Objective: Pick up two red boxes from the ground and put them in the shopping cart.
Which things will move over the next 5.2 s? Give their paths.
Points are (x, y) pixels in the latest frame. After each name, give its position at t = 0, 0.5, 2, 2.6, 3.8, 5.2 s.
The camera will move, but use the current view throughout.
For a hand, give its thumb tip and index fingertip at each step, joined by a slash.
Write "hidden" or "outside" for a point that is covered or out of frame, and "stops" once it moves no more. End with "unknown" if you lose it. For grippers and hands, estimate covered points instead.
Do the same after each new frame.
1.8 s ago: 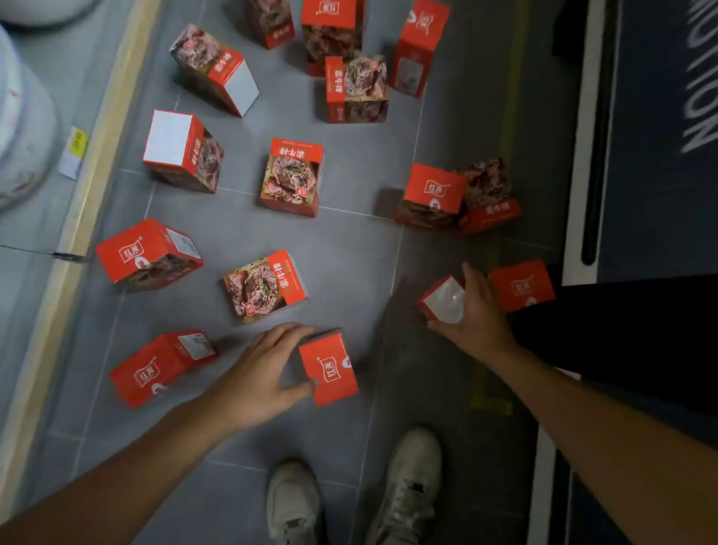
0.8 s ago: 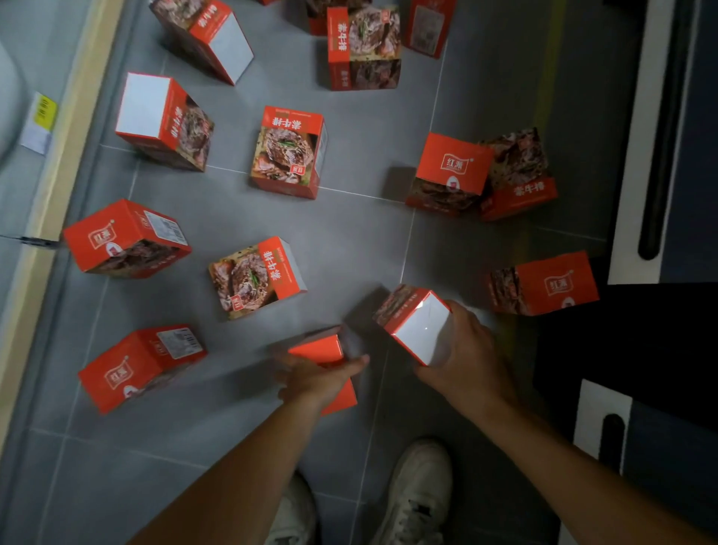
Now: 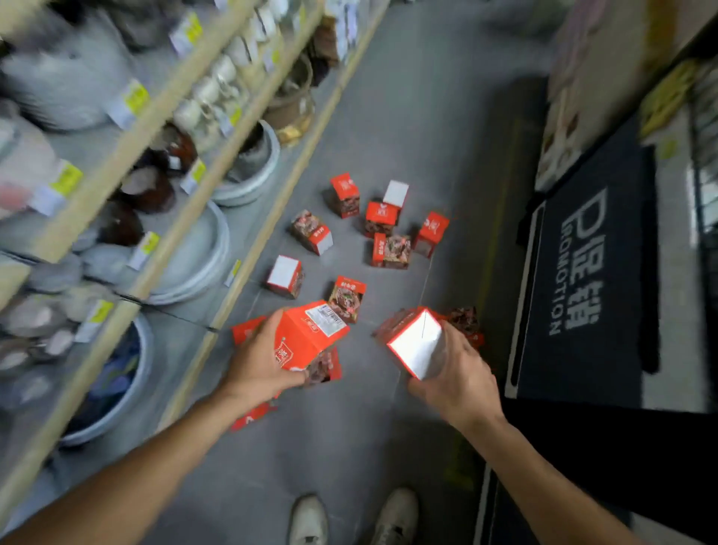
red food box with white end: (412, 340) outside hidden hidden hidden hidden
left hand: (308, 380)/(293, 319) outside unknown
right hand: (404, 382)/(436, 326) (263, 106)/outside unknown

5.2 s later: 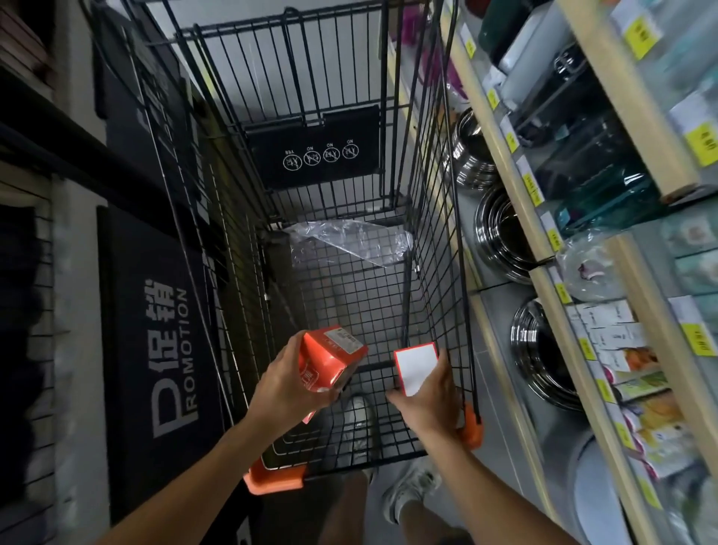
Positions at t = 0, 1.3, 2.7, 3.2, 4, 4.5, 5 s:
red food box: (331, 362) (385, 395) hidden hidden hidden hidden hidden
red food box with white end: (416, 369) (438, 392) hidden hidden hidden hidden hidden
left hand: (342, 400)/(311, 334) (377, 370)/(372, 348) unknown
right hand: (386, 392)/(447, 349) (451, 370)/(485, 315) unknown

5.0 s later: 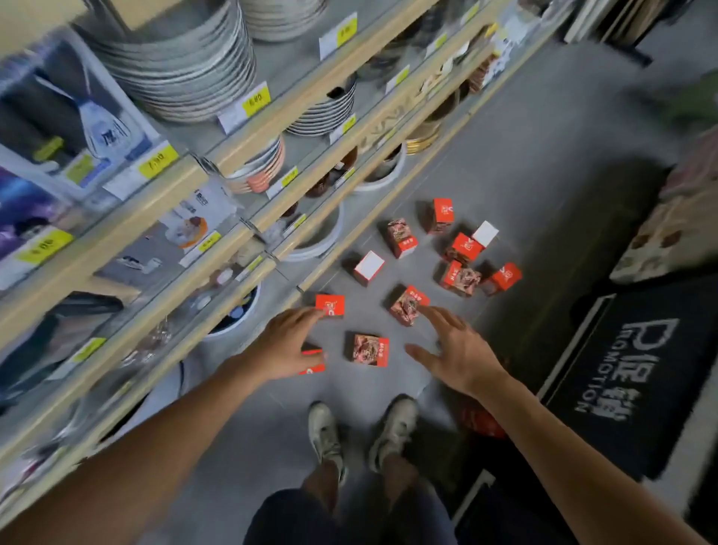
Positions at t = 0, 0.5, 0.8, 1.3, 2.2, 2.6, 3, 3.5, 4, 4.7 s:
red food box: (312, 362) (312, 362) (312, 362) (312, 362) (305, 340) (302, 344) (301, 316) (271, 277) (194, 246) (29, 401)
red food box: (330, 306) (330, 306) (330, 306) (330, 306) (330, 306) (330, 310) (347, 291) (353, 249) (328, 207) (164, 221)
left hand: (325, 355)/(323, 309) (319, 369)/(306, 335) (323, 384)/(312, 341) (318, 389)/(309, 348) (310, 352)/(289, 332) (307, 356)/(284, 338) (309, 332)/(283, 308) (290, 306)/(244, 258) (215, 284)/(129, 200) (119, 427)/outside
right hand: (404, 345)/(416, 305) (371, 340)/(374, 316) (363, 345)/(366, 325) (358, 356)/(359, 339) (329, 324)/(329, 290) (335, 323)/(332, 296) (347, 306)/(352, 272) (354, 276)/(372, 222) (319, 247)/(357, 157) (141, 310)/(164, 121)

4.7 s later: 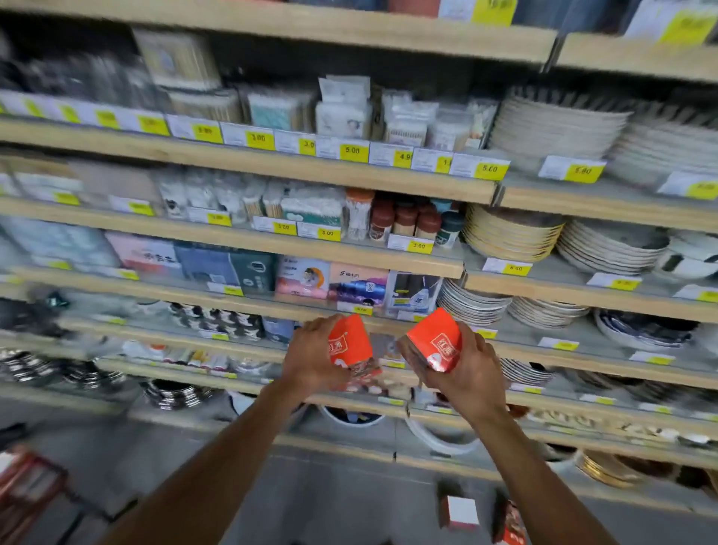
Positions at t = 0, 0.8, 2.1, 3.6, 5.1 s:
red food box: (352, 347) (90, 381) outside outside outside
red food box: (431, 343) (234, 326) outside outside outside
left hand: (366, 375)/(342, 315) (112, 414)/(75, 350) outside outside outside
right hand: (412, 355)/(457, 323) (209, 354)/(254, 292) outside outside outside

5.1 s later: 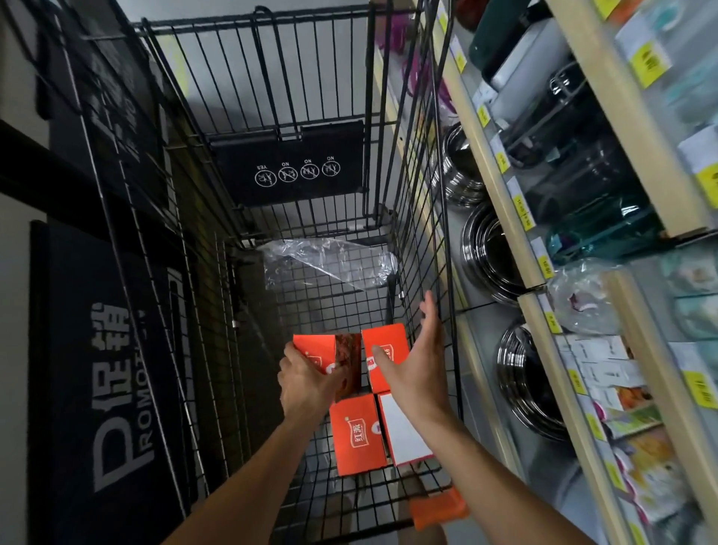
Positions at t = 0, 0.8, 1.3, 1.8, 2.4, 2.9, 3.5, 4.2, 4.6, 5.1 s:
red food box: (326, 360) (344, 401) (344, 401) hidden hidden hidden hidden hidden hidden hidden
left hand: (346, 371)/(296, 349) (319, 310)/(319, 248) unknown
right hand: (376, 346)/(431, 293) (396, 318)/(441, 218) unknown

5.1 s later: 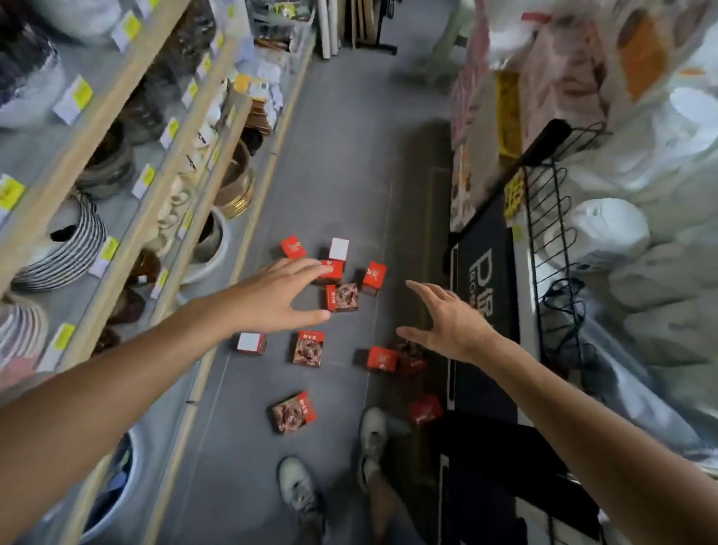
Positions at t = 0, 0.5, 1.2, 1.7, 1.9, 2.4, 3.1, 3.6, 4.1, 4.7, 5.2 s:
red food box: (293, 412) (293, 412) (293, 412) (297, 412) (297, 417) (294, 423) (283, 355) (199, 295) outside outside hidden
red food box: (381, 360) (381, 360) (381, 360) (361, 369) (345, 373) (336, 379) (323, 327) (286, 291) (70, 235) outside hidden
left hand: (332, 315)/(330, 265) (341, 344)/(335, 329) (320, 384)/(316, 374) (302, 408)/(285, 392) (304, 432)/(287, 396) (306, 437)/(298, 399) (278, 381)/(253, 329) (189, 355)/(114, 268) outside unknown
right hand: (400, 330)/(409, 277) (382, 354)/(390, 321) (376, 374)/(378, 341) (373, 392)/(370, 361) (350, 389)/(351, 364) (341, 394)/(341, 368) (333, 352)/(337, 315) (286, 333)/(308, 276) (83, 309)/(104, 189) outside unknown

